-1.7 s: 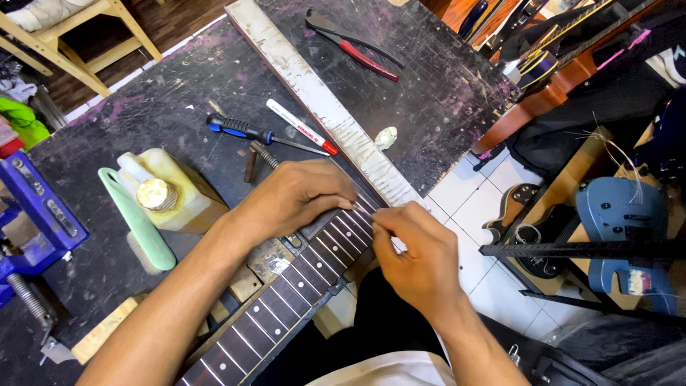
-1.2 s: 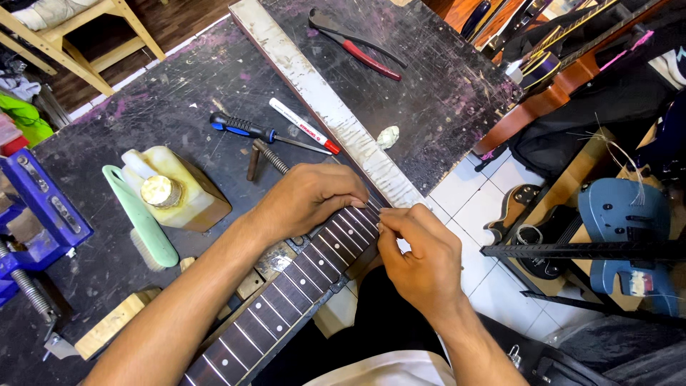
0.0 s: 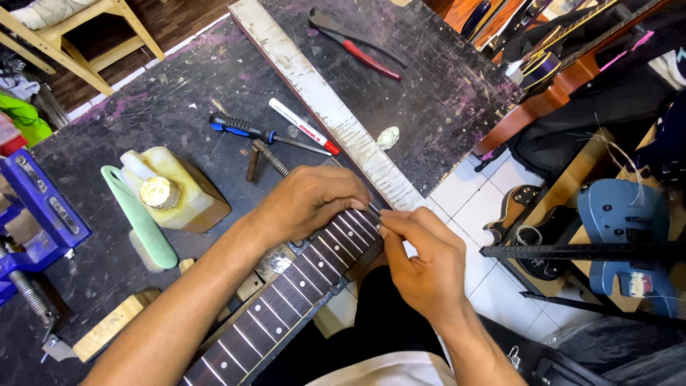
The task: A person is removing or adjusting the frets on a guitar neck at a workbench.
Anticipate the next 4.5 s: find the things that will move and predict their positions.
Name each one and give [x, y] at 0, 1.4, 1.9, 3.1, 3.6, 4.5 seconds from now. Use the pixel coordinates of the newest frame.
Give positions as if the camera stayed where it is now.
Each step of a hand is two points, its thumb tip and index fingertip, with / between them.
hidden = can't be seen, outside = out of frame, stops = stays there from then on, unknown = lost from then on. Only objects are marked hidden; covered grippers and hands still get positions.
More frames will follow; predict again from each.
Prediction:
small dark flat fret file: [375, 214] [381, 221] [381, 222] [401, 208] [427, 226] [372, 209]
left hand: [368, 204]/[366, 209] [370, 204]/[372, 213] [369, 206]/[370, 216] [352, 166]/[362, 165] [359, 298]/[379, 246] [359, 195]/[352, 201]
right hand: [387, 223]/[380, 222] [400, 233]/[390, 228] [395, 232]/[386, 231] [420, 228]/[417, 222] [436, 236]/[435, 233] [384, 220]/[378, 210]

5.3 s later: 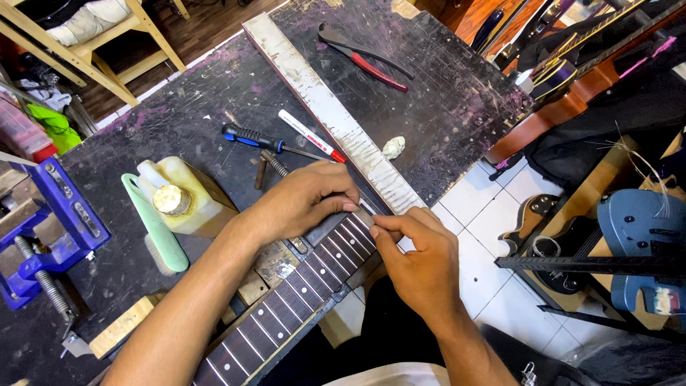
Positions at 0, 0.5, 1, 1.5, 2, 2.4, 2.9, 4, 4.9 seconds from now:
small dark flat fret file: [366, 219] [362, 216] [365, 218] [363, 218] [361, 216] [370, 222] [370, 222] [365, 223] [378, 230]
left hand: [358, 202]/[353, 210] [357, 207]/[354, 212] [360, 204]/[355, 208] [358, 205]/[355, 210] [358, 205]/[355, 211] [365, 209]/[360, 210] [364, 211]/[362, 210] [358, 208]/[356, 219] [373, 217]/[369, 217]

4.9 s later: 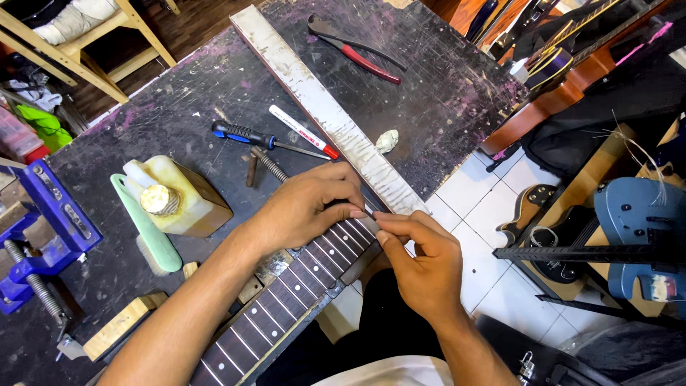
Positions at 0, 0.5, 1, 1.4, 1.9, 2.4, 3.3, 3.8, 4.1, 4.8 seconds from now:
left hand: [365, 212]/[362, 213] [358, 211]/[358, 220] [367, 211]/[366, 214] [368, 216]/[366, 220] [366, 218]/[364, 225] [370, 214]/[370, 219] [370, 221]/[367, 227] [374, 216]/[370, 222] [373, 218]/[370, 224] [373, 211]/[370, 218]
right hand: [380, 230]/[374, 221] [384, 235]/[373, 229] [389, 229]/[382, 223] [388, 237]/[380, 231] [388, 241]/[378, 236] [391, 235]/[383, 224] [389, 239]/[381, 236] [391, 240]/[383, 236] [390, 241]/[383, 238] [392, 232]/[383, 219]

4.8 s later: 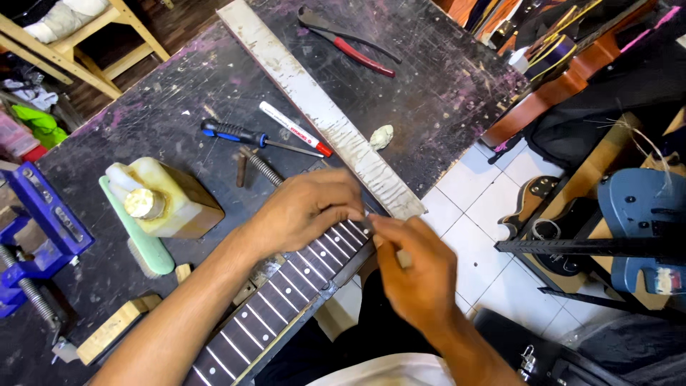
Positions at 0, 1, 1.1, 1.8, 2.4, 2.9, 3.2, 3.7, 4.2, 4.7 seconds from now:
small dark flat fret file: [368, 225] [358, 222] [357, 223] [358, 220] [355, 220] [354, 211] [347, 211] stops
left hand: [362, 213]/[360, 219] [351, 211]/[350, 216] [350, 209]/[348, 217] [350, 207]/[351, 211] [349, 208]/[348, 214] [346, 201]/[346, 209] [340, 197]/[338, 202] [341, 194]/[339, 199] [342, 196]/[340, 201] [334, 198]/[334, 205]
right hand: [382, 233]/[372, 220] [374, 233]/[362, 223] [373, 233]/[361, 223] [372, 226]/[362, 221] [369, 229]/[358, 220] [371, 223]/[360, 215] [357, 219]/[357, 209] [356, 221]/[350, 216] [357, 220]/[351, 215] [360, 219]/[349, 216]

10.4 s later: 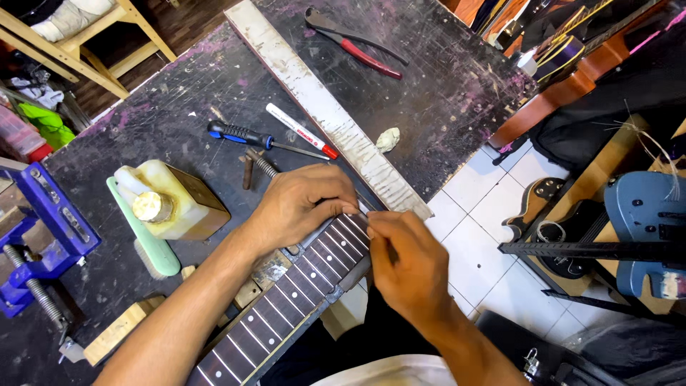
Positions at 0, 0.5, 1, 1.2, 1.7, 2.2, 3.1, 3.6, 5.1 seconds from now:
small dark flat fret file: [362, 218] [365, 226] [361, 224] [363, 221] [369, 232] [369, 231] [375, 236] [375, 235] [363, 222]
left hand: [357, 203]/[353, 210] [357, 210]/[356, 215] [356, 212]/[353, 218] [359, 210]/[354, 215] [363, 216]/[364, 222] [363, 217]/[364, 223] [369, 222]/[370, 225] [368, 221]/[367, 228] [353, 207]/[352, 210]
right hand: [378, 227]/[368, 226] [378, 231]/[371, 228] [378, 234]/[369, 230] [379, 231]/[370, 229] [383, 238]/[377, 233] [383, 240]/[376, 236] [389, 245]/[383, 242] [389, 245]/[383, 240] [374, 225]/[371, 221]

